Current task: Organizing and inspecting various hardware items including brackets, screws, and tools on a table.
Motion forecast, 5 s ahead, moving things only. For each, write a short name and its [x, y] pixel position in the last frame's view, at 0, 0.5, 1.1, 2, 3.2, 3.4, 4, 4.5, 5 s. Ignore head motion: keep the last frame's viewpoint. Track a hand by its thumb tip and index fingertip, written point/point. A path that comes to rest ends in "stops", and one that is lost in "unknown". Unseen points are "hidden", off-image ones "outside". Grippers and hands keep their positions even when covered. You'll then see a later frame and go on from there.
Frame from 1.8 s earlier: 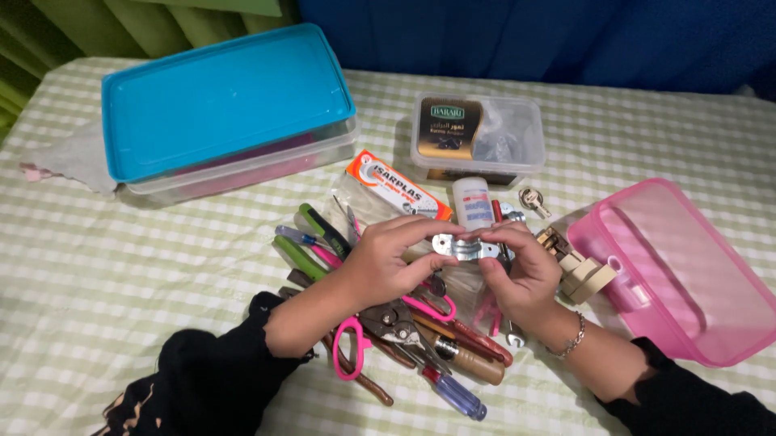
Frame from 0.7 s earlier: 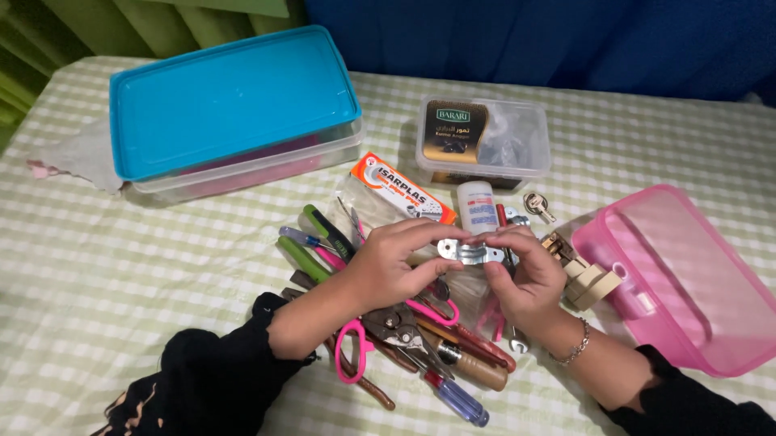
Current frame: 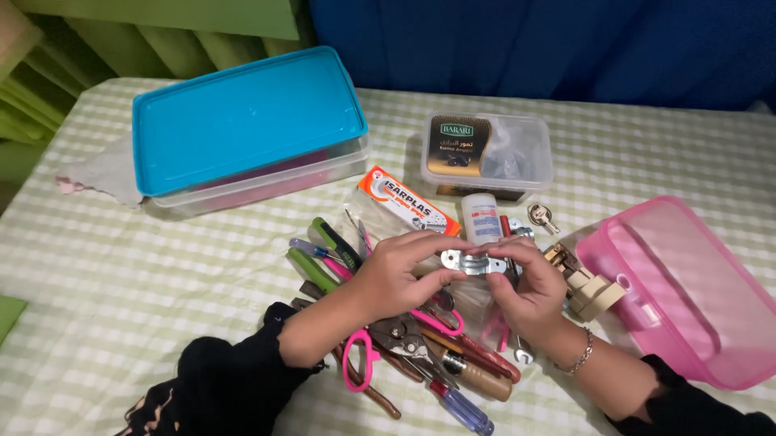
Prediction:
left hand: [459, 277]/[468, 245] [458, 280]/[468, 247] [457, 279]/[466, 247] [455, 276]/[467, 244] [457, 277]/[464, 243] [458, 278]/[463, 245] [458, 279]/[466, 246] [449, 271]/[468, 255] [456, 261]/[460, 247]

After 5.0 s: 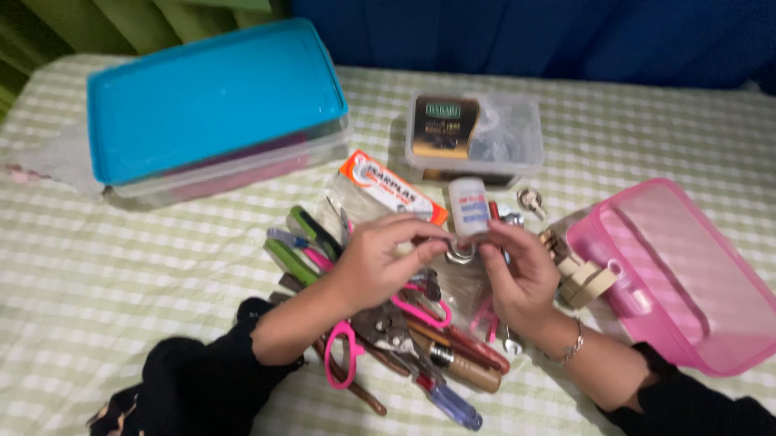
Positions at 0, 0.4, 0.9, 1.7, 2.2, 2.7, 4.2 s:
silver metal pipe clamp: [461, 252] [455, 244] [456, 233] [478, 234] [444, 201] [438, 200] [458, 242]
silver metal pipe clamp: [510, 218] [510, 218] [510, 218] [510, 218] [510, 218] [508, 217] [468, 230]
left hand: [440, 248]/[445, 233] [443, 262]/[453, 223] [438, 251]/[444, 210] [449, 266]/[455, 208] [421, 219]/[429, 186] [408, 208]/[424, 184] [430, 240]/[430, 232]
right hand: [487, 251]/[488, 227] [486, 248]/[480, 235] [479, 252]/[478, 228] [504, 251]/[500, 212] [528, 239]/[528, 202] [520, 228]/[519, 212] [456, 288]/[473, 220]

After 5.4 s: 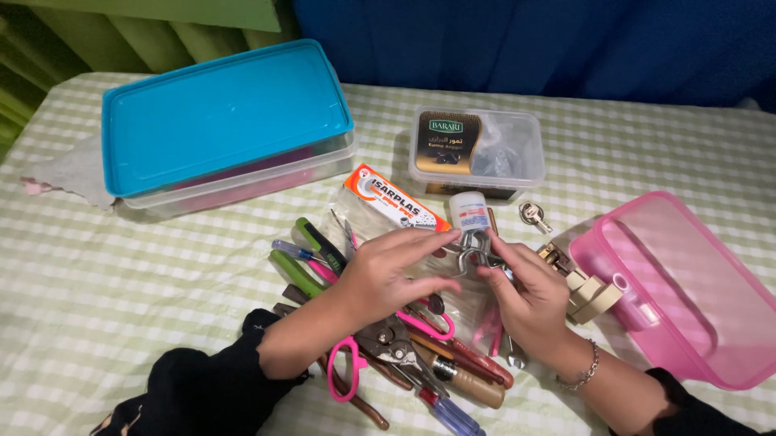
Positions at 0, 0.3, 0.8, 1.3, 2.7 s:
left hand: [454, 290]/[456, 230] [437, 279]/[449, 244] [430, 280]/[443, 256] [445, 283]/[453, 239] [444, 268]/[438, 246]
right hand: [487, 268]/[490, 234] [490, 275]/[492, 255] [487, 283]/[492, 267] [489, 270]/[488, 238] [488, 274]/[492, 262]

